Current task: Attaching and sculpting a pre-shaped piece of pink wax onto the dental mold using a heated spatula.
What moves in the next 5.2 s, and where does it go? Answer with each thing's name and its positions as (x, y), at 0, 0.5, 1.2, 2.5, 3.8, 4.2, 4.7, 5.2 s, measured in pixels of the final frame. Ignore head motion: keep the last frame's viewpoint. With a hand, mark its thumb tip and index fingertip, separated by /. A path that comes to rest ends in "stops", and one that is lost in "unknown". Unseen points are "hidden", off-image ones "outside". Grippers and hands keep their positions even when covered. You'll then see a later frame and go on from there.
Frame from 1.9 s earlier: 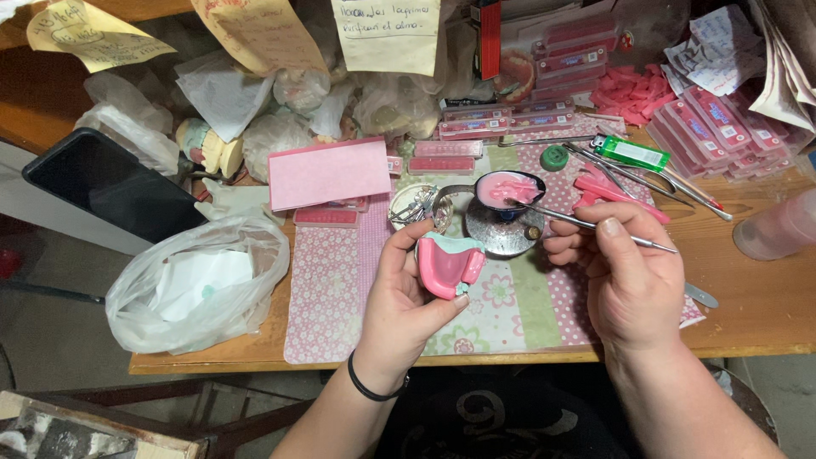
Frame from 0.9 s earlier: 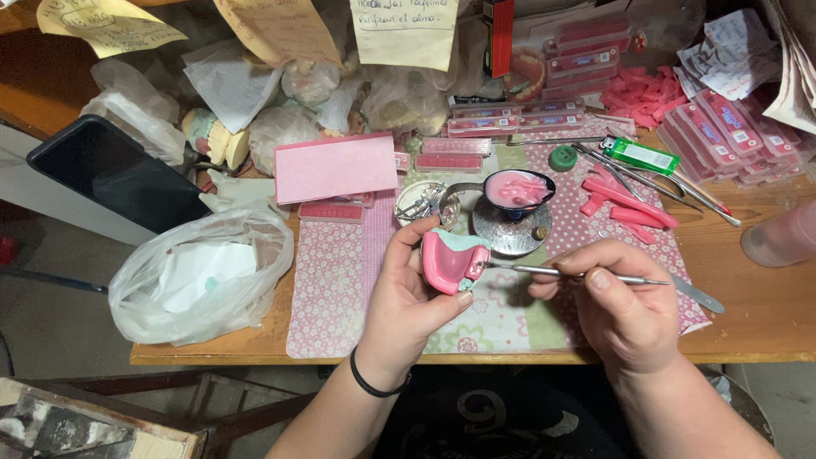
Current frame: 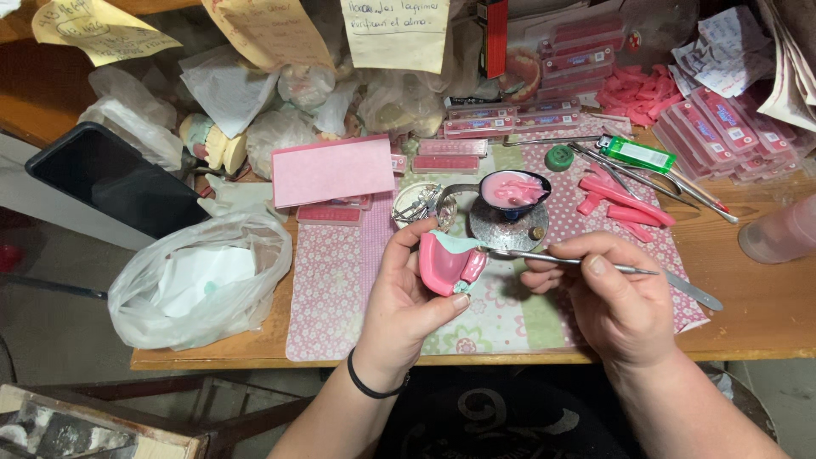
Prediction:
metal wax spatula: (570, 261) (574, 258) (599, 226) (565, 268) (562, 281) (597, 249) (633, 229) (645, 226)
right hand: (588, 265)/(558, 249) (598, 262)/(568, 246) (612, 219)/(591, 212) (585, 270)/(559, 259) (581, 286)/(554, 275) (612, 248)/(591, 238) (634, 226)/(624, 217) (648, 271)/(635, 218)

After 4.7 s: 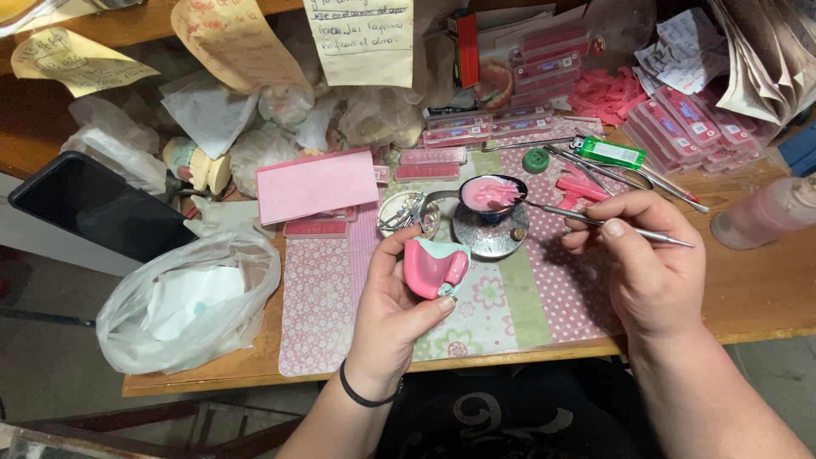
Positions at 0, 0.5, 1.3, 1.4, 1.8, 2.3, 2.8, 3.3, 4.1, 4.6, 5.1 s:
green dental mold with pink wax: (436, 268) (433, 267) (240, 302) (206, 320) (166, 335) (225, 303) (311, 304) (313, 302) (298, 301) stops
metal wax spatula: (604, 223) (616, 220) (569, 240) stops
left hand: (452, 302)/(417, 233) (447, 301)/(412, 230) (262, 336)/(198, 277) (224, 355)/(162, 294) (192, 371)/(117, 308) (256, 332)/(205, 266) (306, 325)/(315, 278) (308, 326)/(311, 273) (273, 329)/(297, 319) stops
right hand: (605, 221)/(596, 212) (623, 263)/(607, 213) (471, 355)/(450, 305) (429, 393)/(406, 305) (278, 423)/(267, 309) (328, 331)/(300, 325) (330, 285)/(312, 286) (338, 290)/(326, 285) (341, 303)/(324, 315) stops

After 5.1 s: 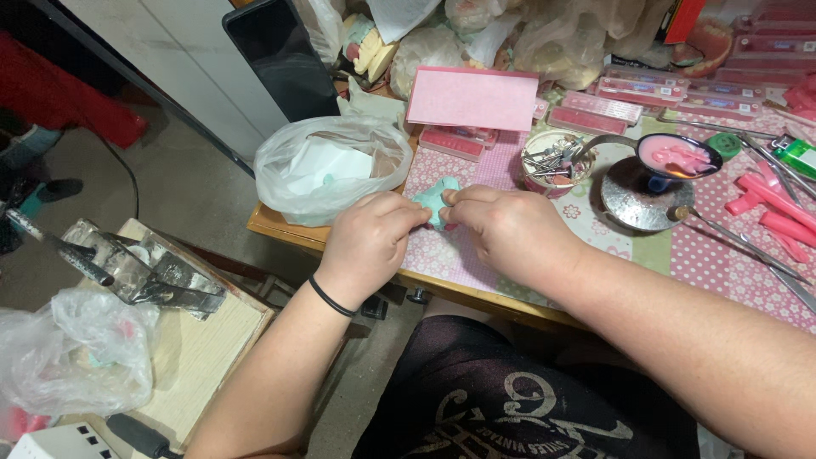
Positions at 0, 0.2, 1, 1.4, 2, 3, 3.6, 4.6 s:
green dental mold with pink wax: (435, 203) (435, 202) (454, 200) (455, 200) (436, 205) (496, 223) (542, 212) (584, 203)
metal wax spatula: (750, 244) (750, 244) (750, 244) (750, 244) (750, 244) (750, 244) (767, 253) (750, 232)
left hand: (404, 216)/(426, 222) (403, 218)/(425, 222) (475, 219)/(450, 170) (468, 212)/(449, 172) (403, 175)/(448, 164) (519, 263)/(493, 170) (565, 256)/(541, 173) (589, 238)/(589, 163)
right hand: (472, 218)/(451, 226) (471, 219)/(452, 227) (527, 259)/(508, 246) (527, 252)/(510, 245) (530, 244)/(513, 238) (526, 251)/(542, 258) (759, 267)/(786, 278) (744, 228)/(737, 221)

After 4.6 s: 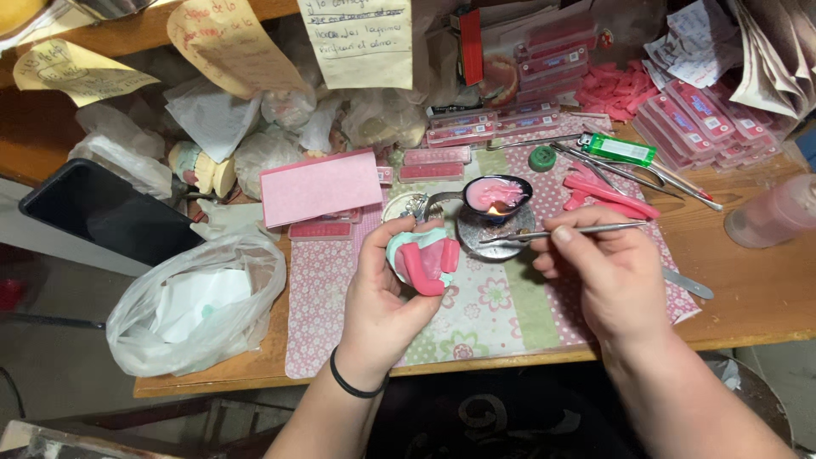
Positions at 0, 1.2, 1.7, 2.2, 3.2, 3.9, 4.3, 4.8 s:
green dental mold with pink wax: (423, 260) (433, 271) (434, 275) (430, 278) stops
metal wax spatula: (564, 232) (588, 222) (593, 229) (537, 284) (575, 254) (583, 232) (530, 285) (532, 289)
left hand: (442, 288)/(411, 225) (441, 298)/(421, 224) (432, 305)/(425, 229) (427, 306)/(430, 235) (426, 310)/(422, 233) stops
right hand: (557, 232)/(552, 226) (605, 210)/(584, 209) (598, 221)/(579, 221) (548, 282)/(529, 277) (578, 251)/(562, 246) (589, 224)/(575, 223) (538, 293)/(519, 286) (539, 294)/(520, 287)

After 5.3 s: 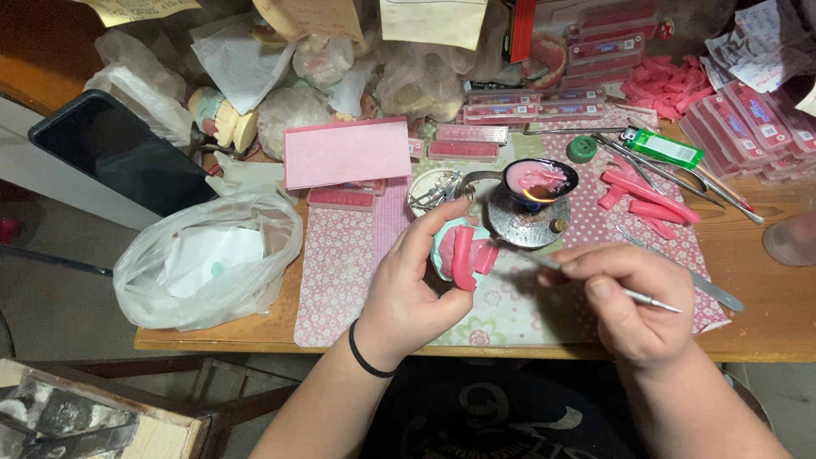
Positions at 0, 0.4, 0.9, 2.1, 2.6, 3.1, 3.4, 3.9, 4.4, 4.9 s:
green dental mold with pink wax: (463, 254) (459, 257) (485, 300) (482, 299) (482, 299) (482, 299) (482, 299) (470, 296) (449, 286) (440, 267)
metal wax spatula: (588, 279) (677, 231) (626, 232) (633, 233) (646, 267) (651, 269) (670, 264) (675, 259) (682, 253) (677, 252)
small cup of metal burs: (439, 194) (439, 194) (439, 194) (452, 192) (453, 180) (453, 183) (444, 179) stops
bent spoon holding pink wax: (539, 179) (539, 179) (539, 179) (542, 166) (542, 156) stops
left hand: (456, 286)/(461, 205) (458, 288)/(458, 210) (495, 341)/(480, 267) (469, 232)/(491, 123) (470, 218)/(493, 112) (467, 226)/(494, 111) (493, 282)/(471, 205) (487, 340)/(462, 267) (471, 322)/(441, 252) (463, 311)/(425, 229)
right hand: (591, 284)/(570, 274) (689, 223)/(660, 227) (649, 198)/(633, 223) (648, 204)/(626, 223) (661, 234)/(645, 255) (667, 239)/(653, 259) (699, 230)/(681, 259) (714, 229)/(688, 260) (713, 225)/(684, 252) (707, 226)/(679, 251)

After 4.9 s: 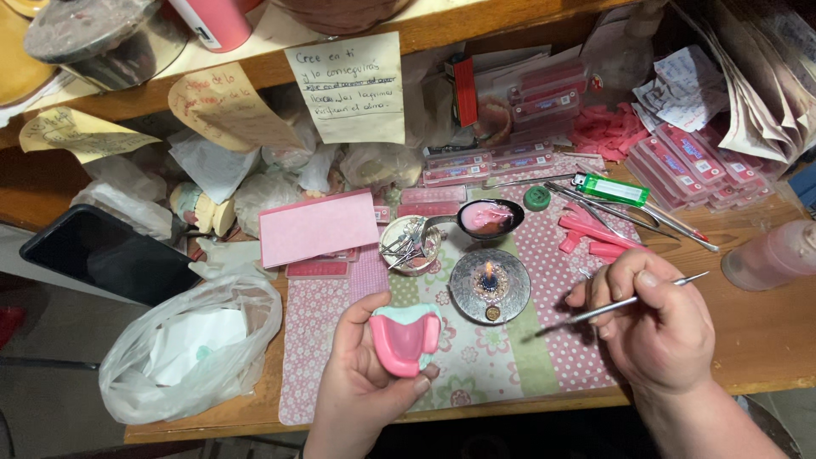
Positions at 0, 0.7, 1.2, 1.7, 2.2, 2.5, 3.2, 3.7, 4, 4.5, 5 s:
green dental mold with pink wax: (404, 338) (422, 300) (420, 307) (426, 315) (428, 318) (426, 319) (420, 322) (418, 328) (417, 332) (406, 316) (416, 314)
metal wax spatula: (620, 303) (567, 283) (579, 242) (579, 242) (535, 324) (533, 327) (574, 241) (526, 330) (528, 340) (566, 311) (590, 245)
left hand: (430, 381)/(388, 300) (429, 340)/(399, 289) (433, 345)/(400, 272) (435, 344)/(417, 275) (439, 339)/(424, 281) (439, 338)/(422, 283) (428, 343)/(416, 273) (438, 331)/(416, 286) (435, 328)/(415, 288) (429, 344)/(403, 277) (435, 346)/(409, 284)
right hand: (640, 278)/(623, 302) (578, 272)/(556, 275) (592, 231)/(575, 233) (592, 235)/(576, 235) (543, 329)/(526, 326) (539, 333)/(523, 327) (583, 232)/(570, 233) (528, 338)/(513, 330) (522, 350)/(511, 339) (570, 322)/(553, 306) (601, 238)/(587, 235)

